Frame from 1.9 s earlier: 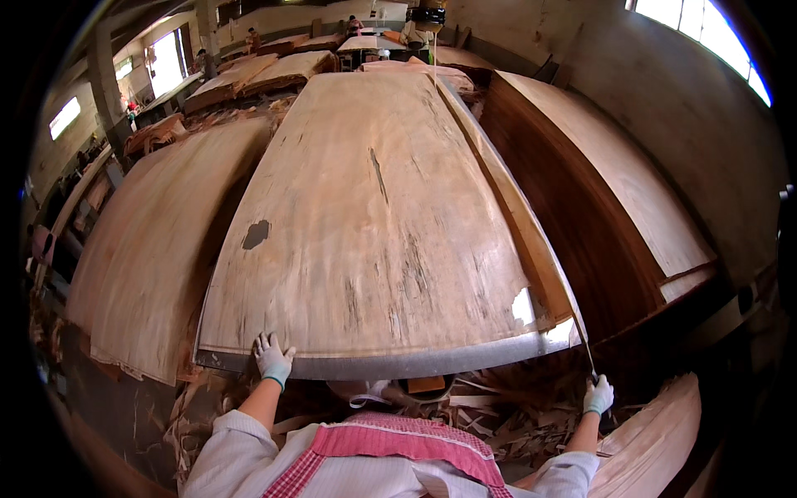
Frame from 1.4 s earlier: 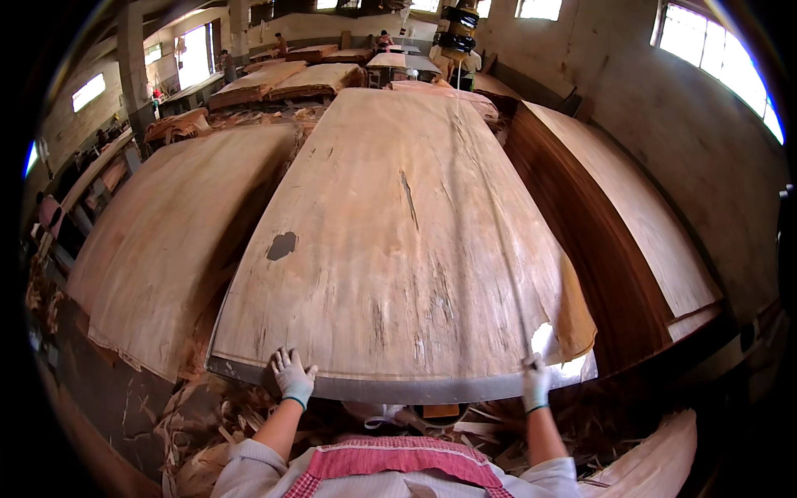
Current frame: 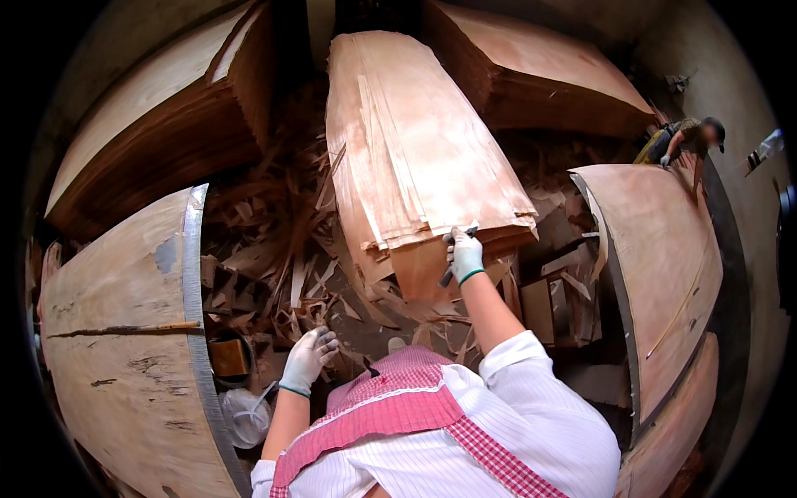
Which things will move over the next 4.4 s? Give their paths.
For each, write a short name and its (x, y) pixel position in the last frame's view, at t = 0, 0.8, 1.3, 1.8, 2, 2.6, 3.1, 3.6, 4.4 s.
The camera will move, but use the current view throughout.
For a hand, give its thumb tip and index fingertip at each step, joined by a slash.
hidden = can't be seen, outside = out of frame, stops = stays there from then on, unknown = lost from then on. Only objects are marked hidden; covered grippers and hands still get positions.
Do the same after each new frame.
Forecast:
small dark knife: (453, 261) (483, 262) hidden hidden hidden (168, 483) hidden outside (180, 492)
long pinkish veneer sheet: (436, 143) (439, 145) (571, 258) (384, 182) (280, 281) outside outside outside (118, 478)
left hand: (313, 330)/(325, 329) (389, 269)/(397, 274) (448, 166)/(448, 179) (312, 182)/(315, 177) (163, 333)/(161, 319) outside outside outside unknown
right hand: (455, 225)/(450, 234) (482, 242)/(481, 248) (663, 291)/(664, 292) (472, 152)/(471, 147) (394, 155)/(390, 147) (199, 495)/(172, 472) outside outside/(136, 496) (152, 482)/(150, 478)

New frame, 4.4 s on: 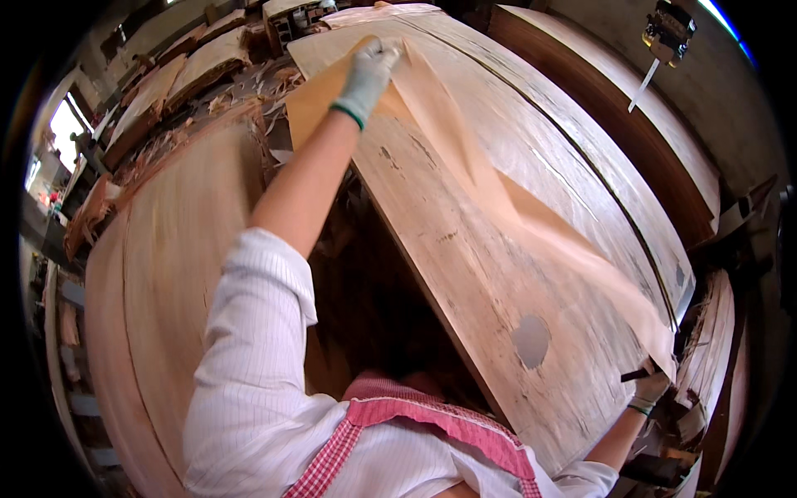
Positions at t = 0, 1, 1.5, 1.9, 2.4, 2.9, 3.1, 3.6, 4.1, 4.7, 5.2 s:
small dark knife: (636, 375) (569, 435) (540, 346) (463, 280) (397, 152) (378, 110) (371, 160) (416, 238) (450, 302) (533, 375) (525, 269)
long pinkish veneer sheet: (498, 205) (475, 256) (464, 244) (446, 213) (434, 191) (434, 191) (434, 191) (434, 191) (434, 191) (450, 276) (446, 247)
left hand: (399, 49)/(403, 49) (402, 194)/(402, 195) (396, 197)/(392, 202) (402, 172)/(401, 157) (377, 111)/(380, 106) (374, 110)/(381, 102) (370, 107)/(377, 101) (385, 141)/(394, 129) (441, 215)/(456, 202) (456, 259)/(474, 250) (386, 116)/(382, 102)
right hand: (675, 356)/(670, 351) (564, 428)/(565, 427) (535, 340)/(531, 350) (461, 282)/(470, 282) (393, 156)/(399, 160) (376, 114)/(380, 119) (368, 165)/(373, 167) (417, 245)/(422, 247) (455, 313)/(458, 314) (531, 380)/(536, 374) (524, 265)/(528, 266)

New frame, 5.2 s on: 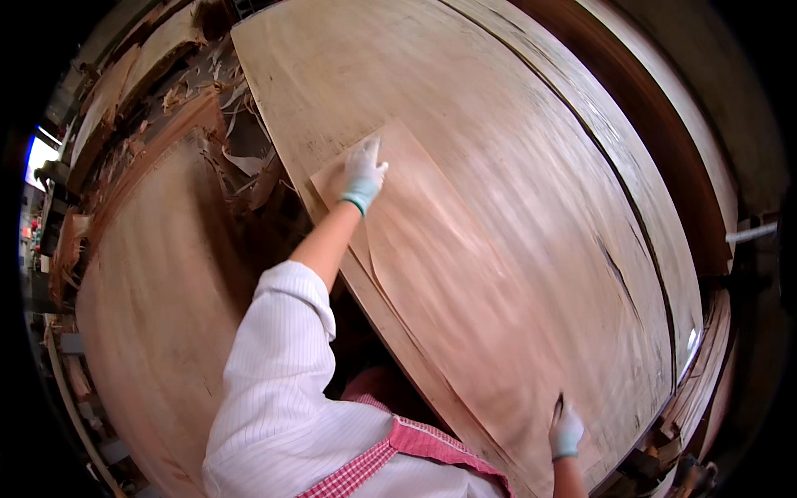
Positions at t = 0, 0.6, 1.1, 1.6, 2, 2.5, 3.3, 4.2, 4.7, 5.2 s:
small dark knife: (559, 406) (377, 151) (485, 258) (544, 358) (571, 442) (536, 496) (596, 460) outside (561, 478) (560, 478)
long pinkish veneer sheet: (461, 299) (436, 327) (436, 327) (436, 327) (436, 327) (436, 327) (436, 327) (436, 327) (542, 433) (549, 438)
thin curved veneer offcut: hidden hidden hidden hidden hidden (578, 440) (585, 455) outside outside (514, 497)
left hand: (385, 159)/(378, 135) (379, 160)/(387, 129) (445, 232)/(455, 211) (528, 342)/(541, 323) (560, 428)/(574, 416) (545, 474)/(561, 464) (545, 472)/(561, 463) (543, 480)/(562, 465) (546, 472)/(562, 468) (553, 467)/(566, 462)
right hand: (559, 404)/(563, 399) (388, 153)/(391, 152) (504, 280)/(506, 279) (550, 373)/(552, 371) (571, 448)/(574, 449) outside (585, 458)/(590, 460) outside (557, 484)/(555, 485) (557, 483)/(554, 485)

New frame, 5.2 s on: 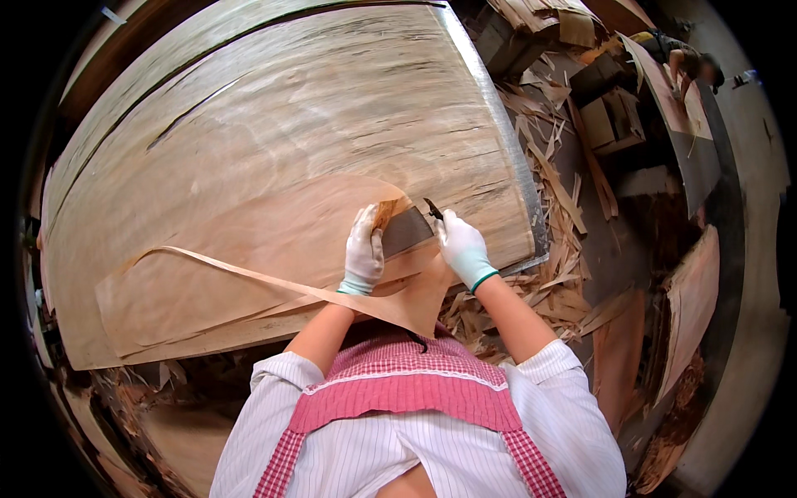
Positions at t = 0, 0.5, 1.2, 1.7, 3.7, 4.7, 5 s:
small dark knife: (435, 212) (418, 190) (505, 233) (326, 213) hidden (78, 338) (97, 285)
long pinkish veneer sheet: (274, 249) (272, 249) (258, 252) stops
thin curved veneer offcut: (386, 308) (384, 308) (339, 311) (175, 351) (199, 483) (165, 425) (158, 408)
left hand: (375, 230)/(375, 209) (386, 238)/(382, 216) (339, 232)/(334, 209) (142, 396)/(120, 377) (148, 428)/(132, 428) unknown
right hand: (438, 221)/(447, 223) (411, 202)/(415, 199) (490, 238)/(488, 247) (323, 222)/(335, 228) unknown

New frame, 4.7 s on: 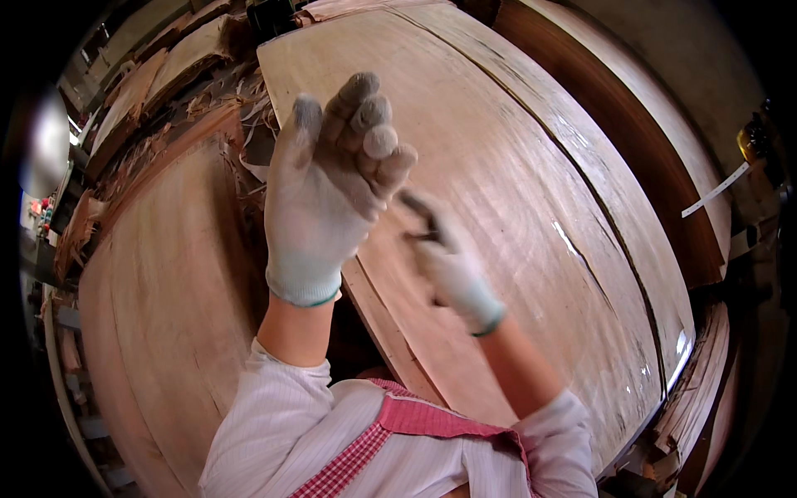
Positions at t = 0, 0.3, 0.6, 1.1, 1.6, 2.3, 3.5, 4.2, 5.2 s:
small dark knife: (426, 224) (479, 244) (510, 255) (712, 222) (608, 281) (450, 467) (317, 262) (355, 228) (413, 369)
thin curved veneer offcut: (327, 373) (337, 349) (402, 290) (402, 290) hidden hidden hidden hidden hidden
white tape strip: (715, 190) (715, 190) (715, 190) (716, 190) (687, 217) (602, 364) (318, 217) (354, 187) (404, 355)
left hand: (289, 103)/(361, 81) (282, 114)/(346, 81) (318, 122)/(361, 105) (567, 136)/(575, 148) (720, 191)/(716, 196) (710, 232)/(711, 244) (323, 188)/(324, 189) (359, 158)/(370, 144) (385, 341)/(412, 336)
right hand: (409, 236)/(409, 194) (308, 327)/(300, 314) (500, 252)/(497, 242) (716, 195)/(714, 199) (602, 267)/(598, 267) (449, 462)/(458, 462) (313, 255)/(315, 261) (349, 224)/(347, 227) (412, 356)/(407, 359)

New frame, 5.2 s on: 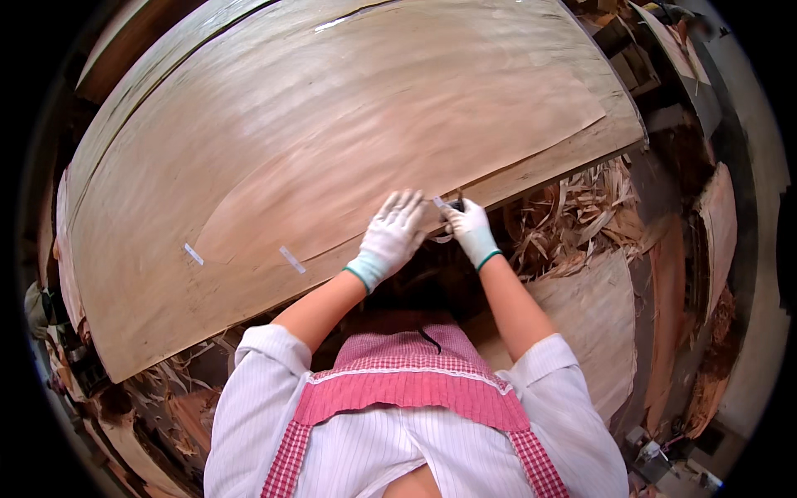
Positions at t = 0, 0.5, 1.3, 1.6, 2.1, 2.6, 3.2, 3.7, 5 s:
small dark knife: (457, 204) (486, 226) (513, 125) (560, 94) (601, 107) (608, 165) (601, 165) (574, 177) (382, 97)
white tape strip: (441, 212) (468, 223) (498, 119) (547, 91) (589, 103) (596, 139) (589, 158) (560, 161) (354, 119)
left hand: (421, 233)/(419, 200) (471, 226)/(473, 223) (478, 86)/(473, 72) (510, 78)/(511, 60) (568, 92)/(574, 83) (588, 114)/(586, 94) (583, 154)/(584, 157) (552, 153)/(550, 134) (341, 141)/(329, 127)
right hand: (441, 203)/(445, 209) (478, 225)/(479, 222) (503, 123)/(503, 127) (547, 88)/(548, 92) (591, 102)/(591, 107) (603, 160)/(601, 163) (600, 164)/(595, 168) (570, 177)/(570, 181) (369, 113)/(375, 109)

